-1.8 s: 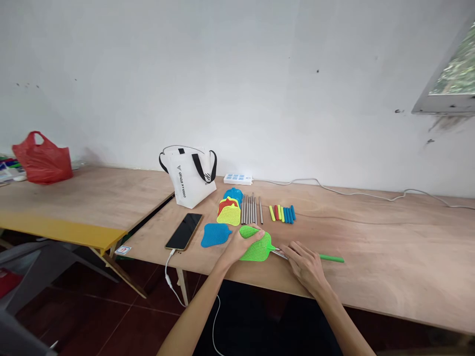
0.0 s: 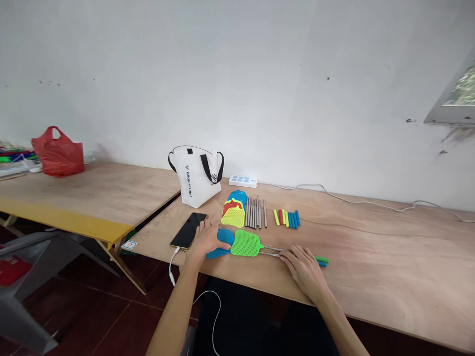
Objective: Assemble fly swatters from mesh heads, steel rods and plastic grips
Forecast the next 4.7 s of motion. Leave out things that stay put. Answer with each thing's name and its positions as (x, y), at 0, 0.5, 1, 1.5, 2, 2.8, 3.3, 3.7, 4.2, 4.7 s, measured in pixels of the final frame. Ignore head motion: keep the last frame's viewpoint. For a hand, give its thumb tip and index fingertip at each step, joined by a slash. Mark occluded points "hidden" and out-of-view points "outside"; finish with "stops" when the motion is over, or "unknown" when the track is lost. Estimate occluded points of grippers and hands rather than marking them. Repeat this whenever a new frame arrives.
blue mesh swatter head: (221, 242) (219, 247) (235, 220) (250, 228) (255, 233) (256, 238) (260, 237) (255, 233) (257, 236) (264, 239)
steel rod with blue grip: (284, 256) (287, 255) (303, 257) (309, 264) (306, 268) (323, 270) (326, 268) (313, 267) (312, 268) (328, 274)
left hand: (227, 246)/(219, 227) (217, 242)/(225, 232) (238, 214)/(235, 215) (247, 214)/(246, 214) (254, 218)/(251, 216) (257, 224)/(252, 225) (260, 223)/(257, 223) (253, 217)/(251, 215) (256, 219)/(254, 218) (262, 225)/(259, 223)
right hand: (284, 256)/(281, 258) (285, 255)/(283, 258) (294, 253)/(284, 239) (293, 252)/(285, 241) (288, 256)/(280, 249) (292, 258)/(283, 252) (296, 252)/(290, 246) (293, 256)/(283, 249) (293, 256)/(282, 251) (298, 258)/(284, 252)

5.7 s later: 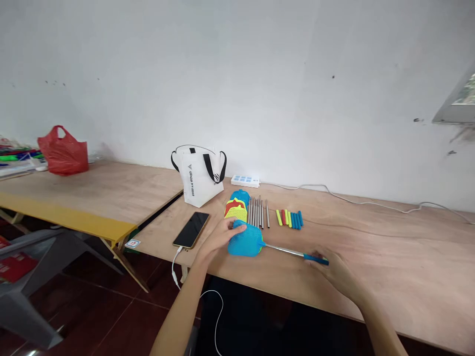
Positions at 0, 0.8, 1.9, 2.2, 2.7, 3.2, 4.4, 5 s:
left hand: (248, 227)/(245, 226) (246, 235)/(245, 232) (242, 232)/(245, 232) (242, 233)/(244, 232) (243, 233)/(245, 232) (242, 232)/(244, 232) (243, 233)/(244, 232) (239, 221)/(228, 230)

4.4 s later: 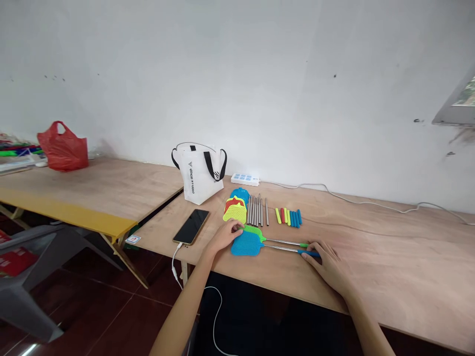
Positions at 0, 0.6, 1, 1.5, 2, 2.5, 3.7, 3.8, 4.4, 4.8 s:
blue mesh swatter head: (246, 244) (246, 244) (246, 244) (246, 244) (246, 244) (246, 244) (246, 244) (246, 244) (239, 235) (236, 233)
left hand: (242, 230)/(244, 229) (239, 218)/(227, 227) (219, 245)/(190, 239) (227, 250)/(196, 243) (231, 249)/(200, 243) (227, 229)/(217, 240) (232, 221)/(242, 237) (231, 211)/(242, 242) (269, 247)/(269, 241) (275, 244)/(271, 249)
right hand: (304, 254)/(307, 253) (304, 253)/(307, 253) (304, 253)/(307, 254) (304, 253)/(306, 252) (304, 253)/(307, 253) (304, 253)/(307, 254) (305, 252)/(307, 253) (304, 253)/(307, 253) (308, 252)/(309, 252) (298, 253)/(293, 249)

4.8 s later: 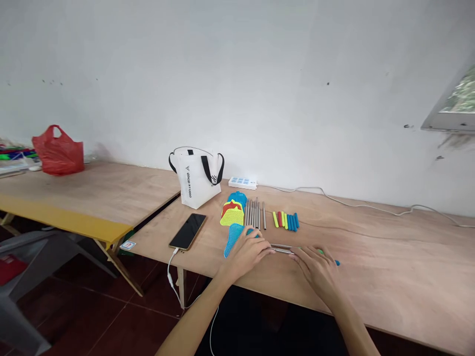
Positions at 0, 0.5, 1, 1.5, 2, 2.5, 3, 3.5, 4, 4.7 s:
blue mesh swatter head: (234, 238) (220, 229) (236, 240) (219, 229) (213, 227) (232, 237) (232, 238) (217, 231) (222, 231) (235, 248)
steel rod with blue grip: (291, 252) (305, 250) (285, 260) (312, 248) (313, 263) (301, 259) (288, 256) (301, 251) (306, 252) (284, 259)
left hand: (273, 249)/(269, 255) (257, 238)/(257, 244) (280, 260)/(273, 264) (259, 242)/(258, 247) (254, 243)/(253, 248) (272, 251)/(267, 255) (278, 254)/(272, 257) (261, 245)/(257, 249) (267, 245)/(264, 249) (275, 258)/(272, 253)
right hand: (296, 258)/(291, 254) (333, 256)/(329, 255) (290, 262)/(284, 265) (337, 255)/(332, 254) (348, 276)/(351, 291) (310, 262)/(303, 263) (292, 258)/(285, 254) (321, 255)/(317, 259) (319, 254)/(318, 250) (289, 259)/(286, 257)

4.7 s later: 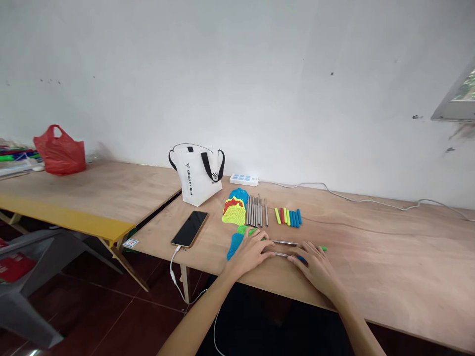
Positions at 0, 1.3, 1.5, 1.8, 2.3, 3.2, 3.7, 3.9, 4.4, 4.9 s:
green fly swatter: (252, 232) (272, 218) (264, 222) (237, 233) (213, 225) (203, 225) (234, 235) (232, 235) (226, 233) (205, 222)
blue mesh swatter head: (236, 245) (242, 255) stops
left hand: (277, 254)/(274, 249) (271, 250)/(270, 249) (275, 243)/(278, 237) (275, 243)/(269, 249) (259, 235)/(254, 241) (252, 231)/(248, 236) (278, 247)/(269, 250) (277, 247)/(268, 251) (277, 246)/(269, 248) (257, 235)/(251, 238)
right hand: (291, 255)/(288, 253) (321, 239)/(315, 239) (311, 243)/(304, 242) (300, 251)/(293, 248) (334, 249)/(329, 249) (345, 249)/(340, 250) (296, 250)/(291, 252) (292, 251)/(288, 253) (292, 250)/(288, 248) (354, 249)/(341, 247)

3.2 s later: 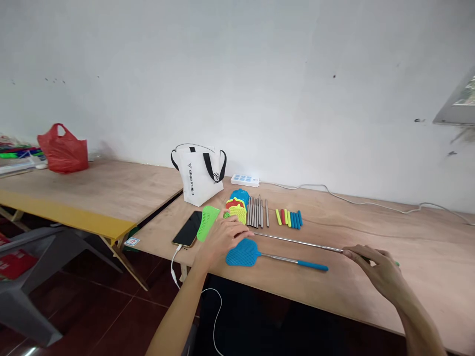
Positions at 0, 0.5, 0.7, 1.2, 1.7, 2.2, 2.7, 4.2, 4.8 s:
green fly swatter: (209, 223) (235, 233) (234, 233) (232, 231) (213, 222) (205, 215) (235, 226) (244, 244) (248, 240)
left hand: (253, 232)/(249, 237) (280, 248)/(270, 251) (278, 248)/(269, 252) (278, 247)/(270, 249) (259, 236)/(253, 238) (248, 227)/(246, 231) (275, 246)/(267, 251) (243, 225)/(240, 227) (246, 230)/(247, 225)
right hand: (346, 252)/(342, 252) (297, 252)/(292, 253) (293, 252)/(289, 254) (293, 251)/(289, 249) (355, 251)/(343, 249) (334, 252)/(330, 254) (290, 256)/(286, 259) (294, 261)/(292, 257) (295, 257)/(293, 255)

